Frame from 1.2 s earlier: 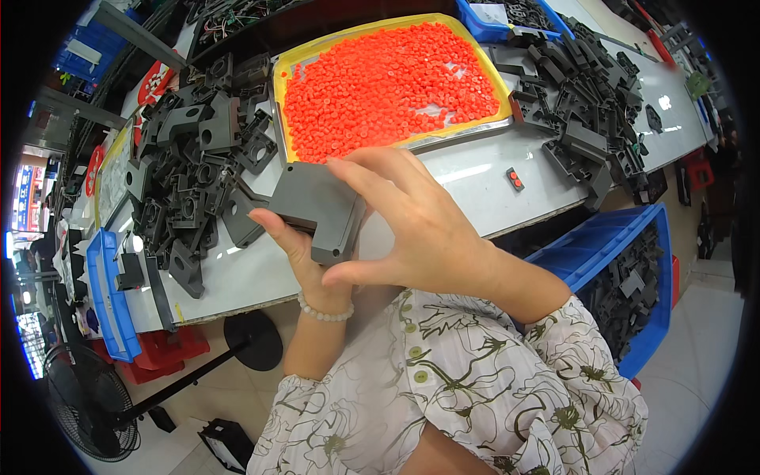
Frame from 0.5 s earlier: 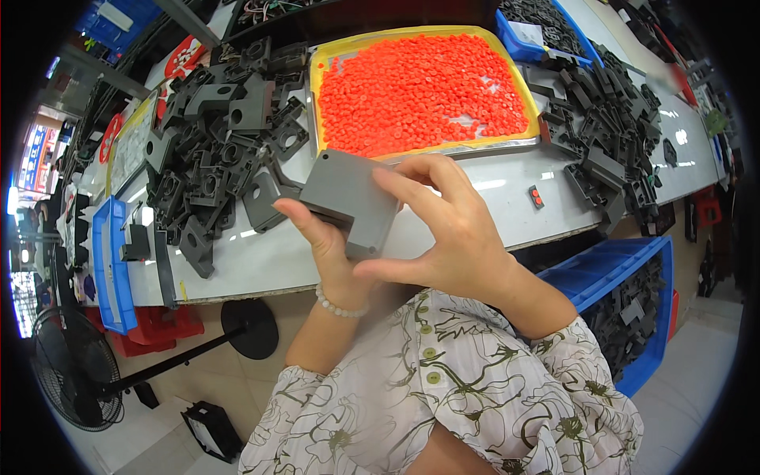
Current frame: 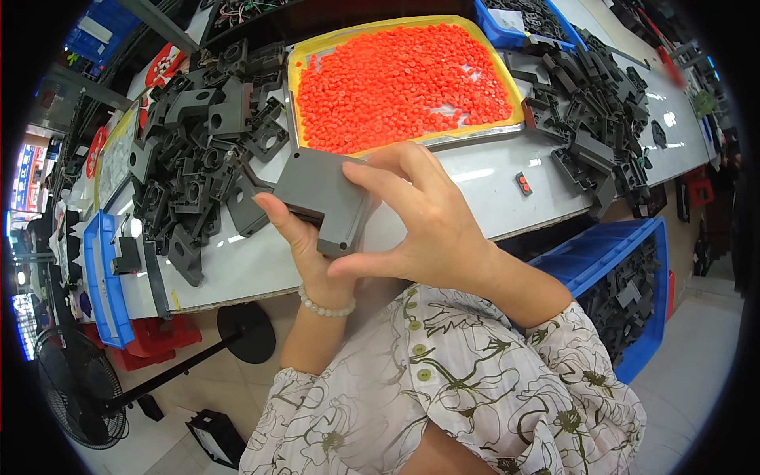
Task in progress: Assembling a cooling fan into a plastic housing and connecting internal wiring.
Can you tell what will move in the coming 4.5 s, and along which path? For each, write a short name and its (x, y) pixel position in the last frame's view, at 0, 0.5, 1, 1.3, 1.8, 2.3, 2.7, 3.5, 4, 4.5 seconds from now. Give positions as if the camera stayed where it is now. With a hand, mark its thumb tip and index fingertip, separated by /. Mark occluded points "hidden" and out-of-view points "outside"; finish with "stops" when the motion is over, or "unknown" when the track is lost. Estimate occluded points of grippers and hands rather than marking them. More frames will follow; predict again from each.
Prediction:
gray plastic housing with bracket and red buttons: (323, 197) (332, 196) (332, 194) (340, 200) (364, 204) (360, 207) (333, 220) (321, 205) (325, 199) (320, 217)
left hand: (249, 203)/(322, 165) (264, 193)/(331, 165) (266, 188)/(329, 162) (302, 185)/(345, 165) (373, 196)/(348, 156) (369, 203)/(343, 153) (292, 234)/(309, 156) (290, 227)/(327, 167) (275, 196)/(326, 154) (266, 225)/(326, 167)
right hand: (348, 265)/(358, 167) (354, 261)/(361, 165) (354, 262)/(361, 169) (365, 272)/(366, 180) (391, 267)/(384, 181) (384, 278)/(394, 180) (372, 226)/(362, 175) (349, 252)/(353, 183) (334, 257)/(345, 166) (347, 281)/(354, 191)

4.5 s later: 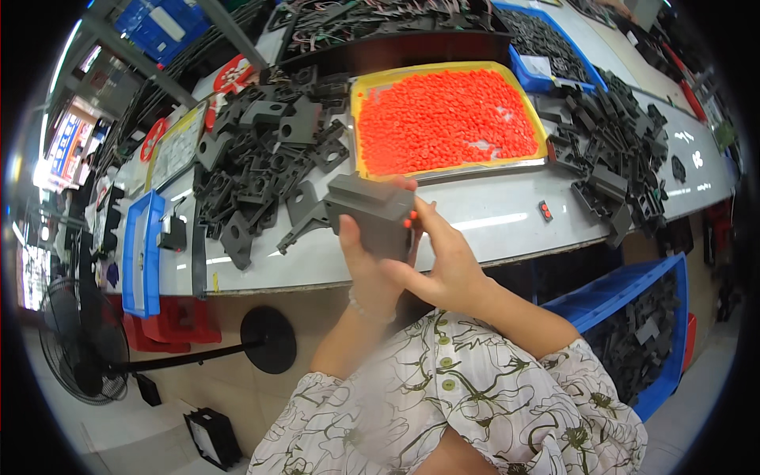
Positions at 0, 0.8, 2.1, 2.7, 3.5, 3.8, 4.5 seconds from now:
gray plastic housing with bracket and red buttons: (372, 216) (397, 263) (343, 254) (324, 276) (264, 257) (206, 266) (206, 266)
gray plastic housing with bracket: (173, 233) (173, 233) (173, 233) (173, 233) (173, 234) (179, 270) (175, 302)
left hand: (326, 217)/(380, 180) (415, 286)/(397, 238) (352, 296)/(328, 278) (332, 313)/(314, 296) (185, 235)/(175, 243) (196, 273)/(181, 270) (192, 303)/(181, 311)
right hand: (387, 271)/(401, 198) (421, 288)/(410, 234) (371, 262)/(360, 232) (348, 293)/(340, 262) (279, 275)/(263, 235) (225, 280)/(209, 242) (207, 271)/(206, 247)

